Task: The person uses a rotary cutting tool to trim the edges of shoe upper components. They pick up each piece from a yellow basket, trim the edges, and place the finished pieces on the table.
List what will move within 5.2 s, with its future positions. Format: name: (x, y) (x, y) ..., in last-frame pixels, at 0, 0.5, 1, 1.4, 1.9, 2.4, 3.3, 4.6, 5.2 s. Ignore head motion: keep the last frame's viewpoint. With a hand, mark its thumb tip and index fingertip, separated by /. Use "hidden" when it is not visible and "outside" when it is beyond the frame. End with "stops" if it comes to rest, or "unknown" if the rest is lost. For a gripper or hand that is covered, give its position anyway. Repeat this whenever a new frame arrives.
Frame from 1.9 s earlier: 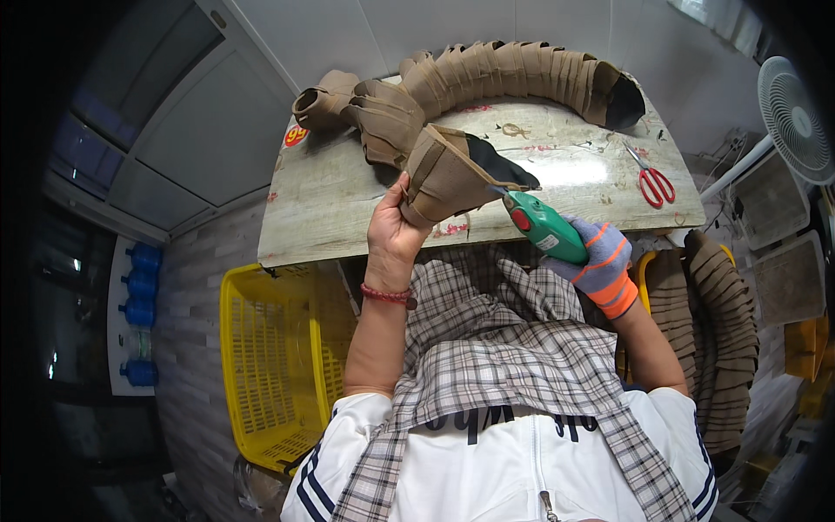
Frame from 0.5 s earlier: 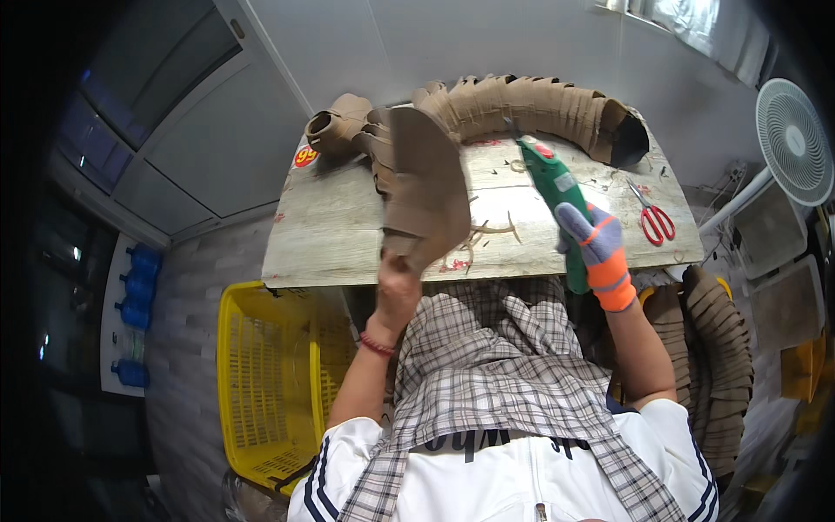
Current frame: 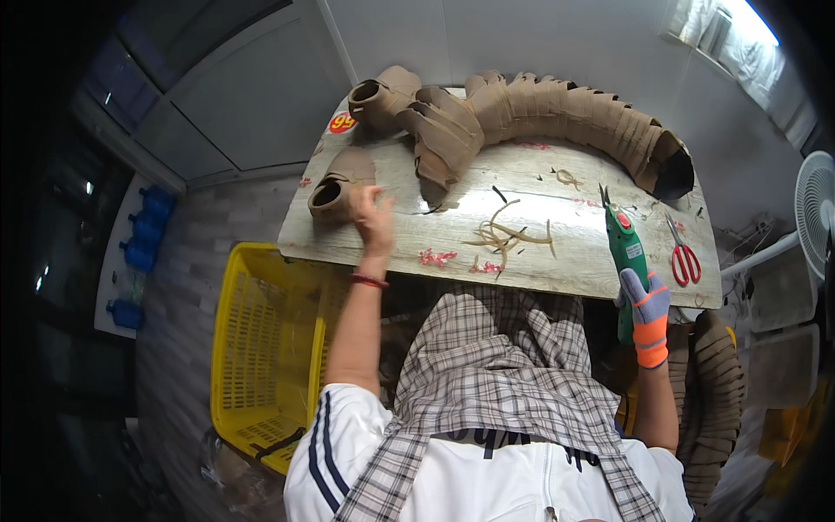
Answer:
green electric cutter: (626, 251) (600, 253) (575, 253) (565, 247) (585, 248) (604, 233) (605, 266) (588, 272) (638, 258)
brown shoe upper: (445, 137) (441, 133) (390, 168) (436, 194) (523, 188) (526, 175) (492, 209) (519, 201) (384, 155)
left hand: (391, 201)/(381, 190) (456, 173)/(445, 183) (410, 199)/(393, 216) (415, 212)/(397, 178) (504, 225)/(503, 207) (502, 252)/(513, 243) (428, 190)/(450, 178) (470, 187)/(487, 176) (396, 219)/(381, 225)
right hand: (624, 269)/(624, 283) (601, 278)/(603, 283) (573, 279)/(582, 275) (561, 284)/(574, 262) (575, 286)/(588, 265) (607, 259)/(603, 267) (601, 294)/(626, 271) (576, 305)/(602, 275) (627, 288)/(633, 277)

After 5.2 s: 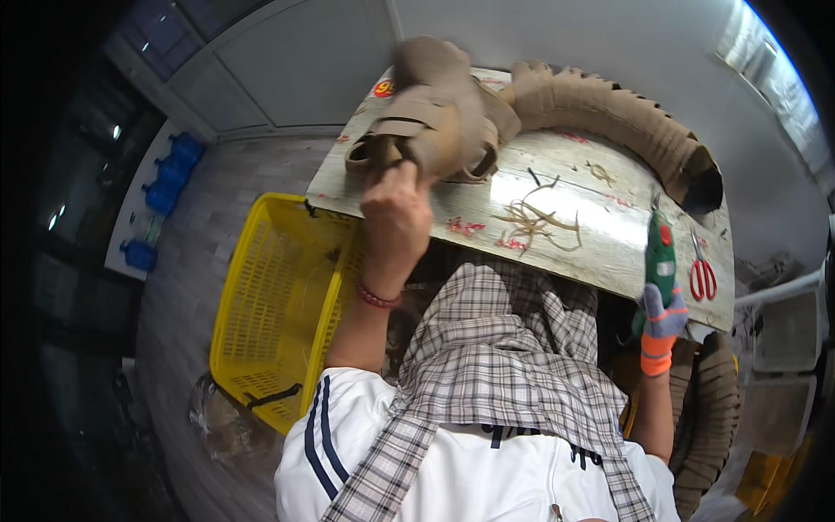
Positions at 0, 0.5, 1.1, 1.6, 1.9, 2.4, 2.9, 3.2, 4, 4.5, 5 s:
green electric cutter: (660, 257) (655, 261) (622, 261) (603, 258) (617, 253) (625, 236) (625, 257) (619, 269) (593, 267) (603, 273) (607, 275)
brown shoe upper: (428, 111) (370, 122) (376, 125) (376, 125) (376, 125) (376, 125) (376, 125) (376, 125) (376, 125) (376, 125) hidden
brown shoe upper: (478, 154) (478, 154) (464, 125) (574, 175) (581, 176) (562, 177) (531, 183) (524, 193) (530, 192) (312, 127) (365, 105)
left hand: (430, 177)/(414, 180) (345, 144)/(345, 131) (494, 161)/(483, 171) (521, 203)/(523, 180) (547, 226)/(548, 216) (520, 252)/(525, 247) (463, 159)/(486, 154) (454, 167)/(473, 164) (473, 170)/(493, 165) (339, 175)/(331, 167) (345, 127)/(342, 117)
right hand: (645, 285)/(653, 275) (644, 288)/(649, 284) (613, 288)/(624, 277) (592, 292)/(612, 270) (603, 286)/(621, 267) (622, 259)/(620, 266) (617, 282)/(637, 268) (611, 298)/(637, 274) (586, 298)/(612, 267) (593, 303)/(613, 278) (597, 303)/(616, 280)

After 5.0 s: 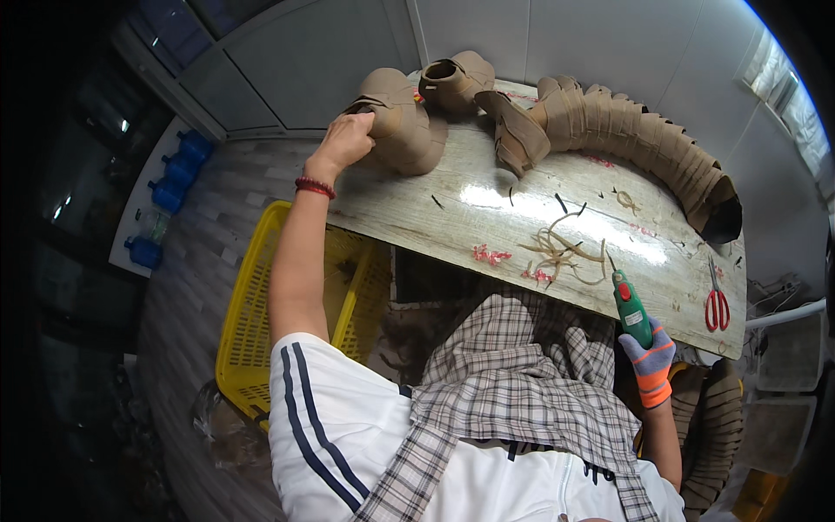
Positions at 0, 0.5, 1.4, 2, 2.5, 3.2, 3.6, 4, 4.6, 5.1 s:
green electric cutter: (631, 311) (629, 310) (627, 298) (619, 288) (636, 283) (657, 268) (663, 279) (642, 304) (632, 301) (629, 270)
brown shoe upper: (397, 120) (416, 128) stops
brown shoe upper: (517, 136) (517, 136) (528, 137) (557, 210) (595, 214) (591, 203) (562, 210) (539, 221) (556, 222) (577, 207)
left hand: (372, 140)/(370, 129) (401, 138)/(397, 118) (529, 164)/(524, 158) (518, 203)/(528, 190) (577, 243)/(578, 227) (560, 267)/(568, 261) (518, 200)/(538, 189) (481, 196)/(500, 190) (511, 201)/(530, 195) (553, 217)/(562, 196)
right hand: (620, 337)/(639, 315) (618, 336)/(638, 318) (616, 324)/(635, 306) (609, 319)/(630, 293) (625, 313)/(639, 294) (655, 290)/(646, 295) (652, 304)/(662, 295) (633, 328)/(658, 308) (621, 328)/(649, 301) (621, 302)/(634, 283)

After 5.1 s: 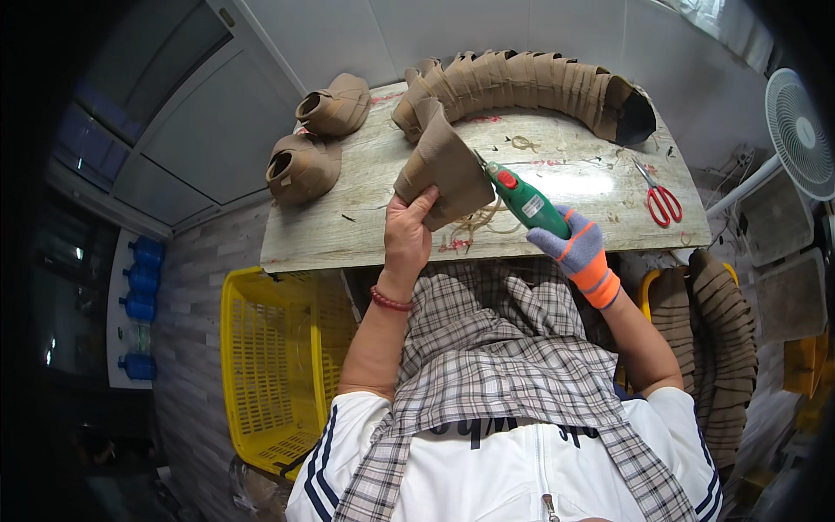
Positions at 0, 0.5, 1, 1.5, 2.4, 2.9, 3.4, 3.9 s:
green electric cutter: (527, 204) (585, 214) (584, 218) (579, 218) (569, 221) (539, 213) (510, 203) (504, 211)
brown shoe upper: (444, 170) (296, 146) (286, 156) (285, 162) stops
brown shoe upper: (411, 107) (411, 107) (411, 107) (411, 107) (409, 97) (378, 128) (330, 201) (371, 186)
left hand: (424, 188)/(428, 166) (284, 209)/(289, 213) (284, 164)/(264, 153) (268, 172)/(256, 150) (420, 121)/(415, 118) (410, 155)/(408, 158) (379, 199)/(371, 178) (389, 201)/(384, 179)
right hand: (528, 237)/(542, 214) (583, 242)/(593, 230) (584, 244)/(590, 235) (582, 242)/(587, 234) (569, 248)/(577, 237) (542, 241)/(549, 229) (518, 237)/(524, 217) (507, 247)/(519, 222)

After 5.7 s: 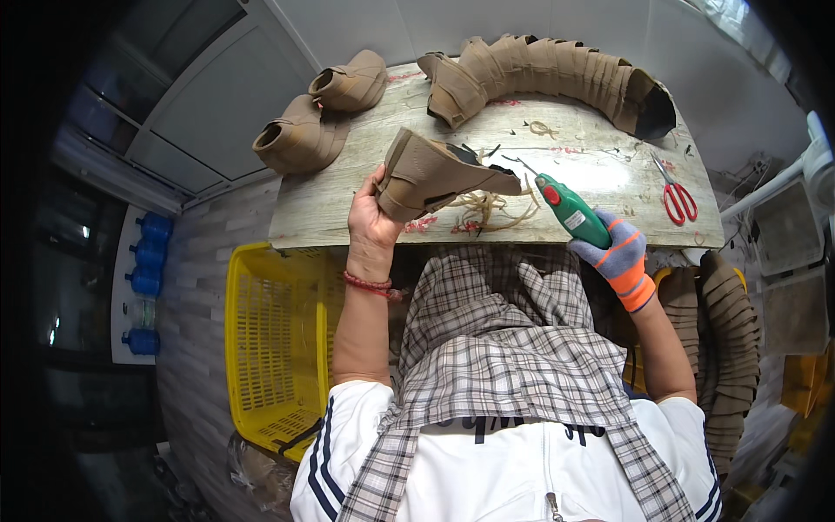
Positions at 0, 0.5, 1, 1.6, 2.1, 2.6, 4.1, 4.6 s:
green electric cutter: (570, 211) (580, 221) (575, 224) (552, 212) (568, 193) (589, 196) (562, 197) (577, 227)
brown shoe upper: (433, 176) (448, 179) (456, 178) (455, 154) (412, 143) (288, 134) stops
brown shoe upper: (451, 90) (451, 90) (451, 90) (451, 90) (451, 90) (451, 90) (401, 129) (440, 178)
left hand: (378, 165)/(399, 152) (391, 170)/(410, 157) (407, 166)/(425, 156) (411, 159)/(427, 140) (406, 189)/(399, 184) (284, 130)/(275, 115) (367, 148)/(378, 137) (377, 183)/(394, 170)
right hand: (572, 242)/(592, 214) (579, 250)/(599, 216) (576, 255)/(594, 218) (549, 250)/(569, 213) (569, 224)/(575, 212) (592, 225)/(598, 215) (560, 225)/(580, 205) (580, 255)/(599, 221)

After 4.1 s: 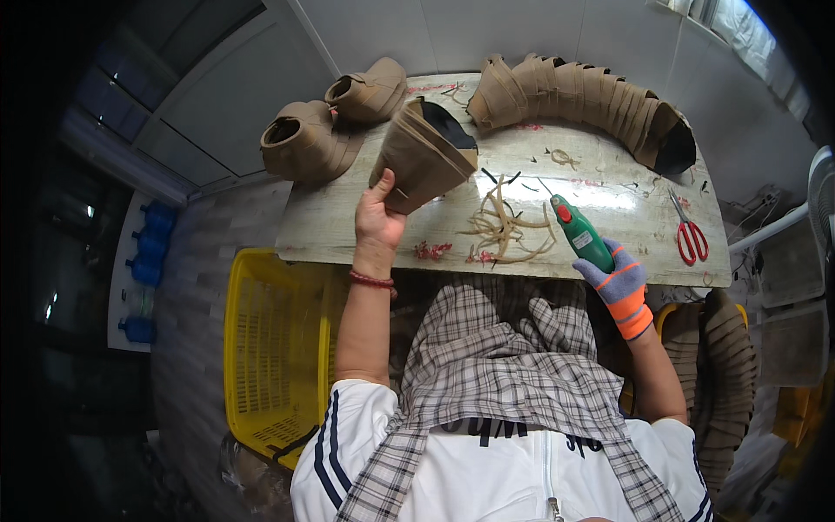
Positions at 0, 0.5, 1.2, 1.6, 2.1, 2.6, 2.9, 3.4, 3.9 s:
green electric cutter: (581, 236) (593, 269) (591, 283) (573, 279) (556, 239) (568, 221) (577, 206) (599, 214) (566, 216)
brown shoe upper: (424, 154) (461, 212) (488, 227) (488, 214) (481, 208) (474, 175) (490, 192) (408, 137) (439, 153)
left hand: (387, 170)/(398, 158) (394, 207)/(413, 197) (424, 215)/(443, 207) (427, 215)/(451, 202) (453, 236)/(455, 213) (475, 252)/(475, 249) (463, 260)/(467, 252) (400, 166)/(395, 164) (424, 179)/(416, 154)
right hand: (576, 265)/(597, 245) (593, 295)/(615, 265) (591, 309)/(614, 277) (569, 311)/(594, 274) (552, 276)/(568, 250) (563, 241)/(567, 243) (578, 218)/(579, 234) (600, 226)/(601, 239) (562, 249)/(573, 235)

